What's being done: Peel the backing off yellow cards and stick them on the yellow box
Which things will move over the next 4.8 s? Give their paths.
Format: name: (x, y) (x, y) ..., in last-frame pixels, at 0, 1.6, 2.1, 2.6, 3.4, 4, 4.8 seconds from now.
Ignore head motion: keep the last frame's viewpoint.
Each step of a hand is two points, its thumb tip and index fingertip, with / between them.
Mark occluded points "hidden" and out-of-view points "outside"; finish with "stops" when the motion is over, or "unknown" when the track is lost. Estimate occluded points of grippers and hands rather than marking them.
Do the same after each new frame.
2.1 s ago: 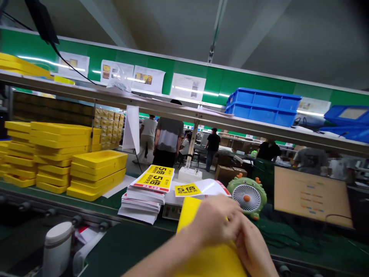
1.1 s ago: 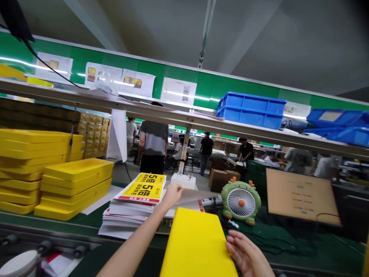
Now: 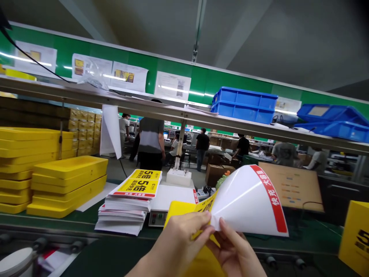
yellow printed sticker card: (206, 205) (97, 159) (122, 177) (105, 198) (217, 212) (205, 241) (200, 241)
white backing sheet with red strip: (248, 202) (174, 194) stops
left hand: (211, 231)/(215, 221) (126, 179)/(125, 171) (133, 184)/(132, 180) (104, 180)/(100, 177) (179, 223)/(174, 219) (178, 238)/(175, 228) (176, 245)/(175, 244)
right hand: (220, 221)/(216, 214) (200, 197)/(200, 205) (211, 221)/(208, 211) (198, 196)/(199, 194) (222, 236)/(215, 228) (222, 264)/(207, 243) (218, 258)/(217, 262)

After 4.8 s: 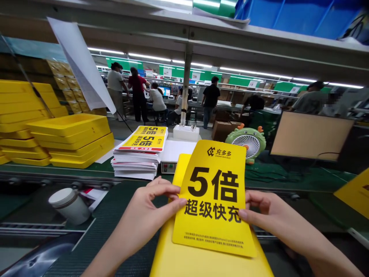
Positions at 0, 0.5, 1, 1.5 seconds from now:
right hand: (236, 210)/(231, 210) (237, 212)/(232, 211) (235, 210)/(238, 214) (234, 207)/(233, 210)

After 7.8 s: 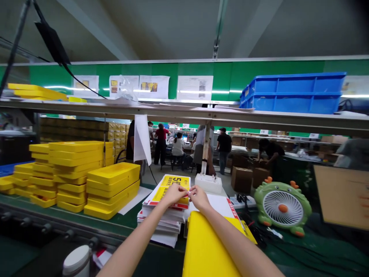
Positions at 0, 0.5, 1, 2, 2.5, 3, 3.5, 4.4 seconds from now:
yellow printed sticker card: (167, 193) (169, 194) (168, 194) (127, 196) (251, 246) (243, 269) outside (236, 274)
left hand: (189, 192)/(185, 194) (192, 195)/(188, 199) (193, 194)/(189, 197) (98, 192)/(109, 185) (218, 248)/(202, 213) (216, 271)/(204, 240) outside/(203, 252) outside/(204, 254)
right hand: (187, 191)/(188, 191) (187, 193)/(189, 193) (189, 193)/(190, 193) (158, 215)/(172, 186) (266, 261)/(246, 241) outside/(262, 262) outside outside

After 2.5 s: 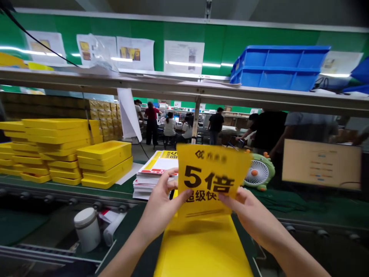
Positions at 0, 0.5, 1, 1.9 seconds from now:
yellow printed sticker card: (209, 182) (205, 199) (203, 205) (202, 204)
left hand: (190, 189)/(182, 171) (189, 204)/(183, 190) (189, 210)/(183, 197) (188, 210)/(183, 199)
right hand: (220, 192)/(211, 185) (225, 208)/(223, 199) (222, 216)/(221, 210) (221, 217)/(220, 209)

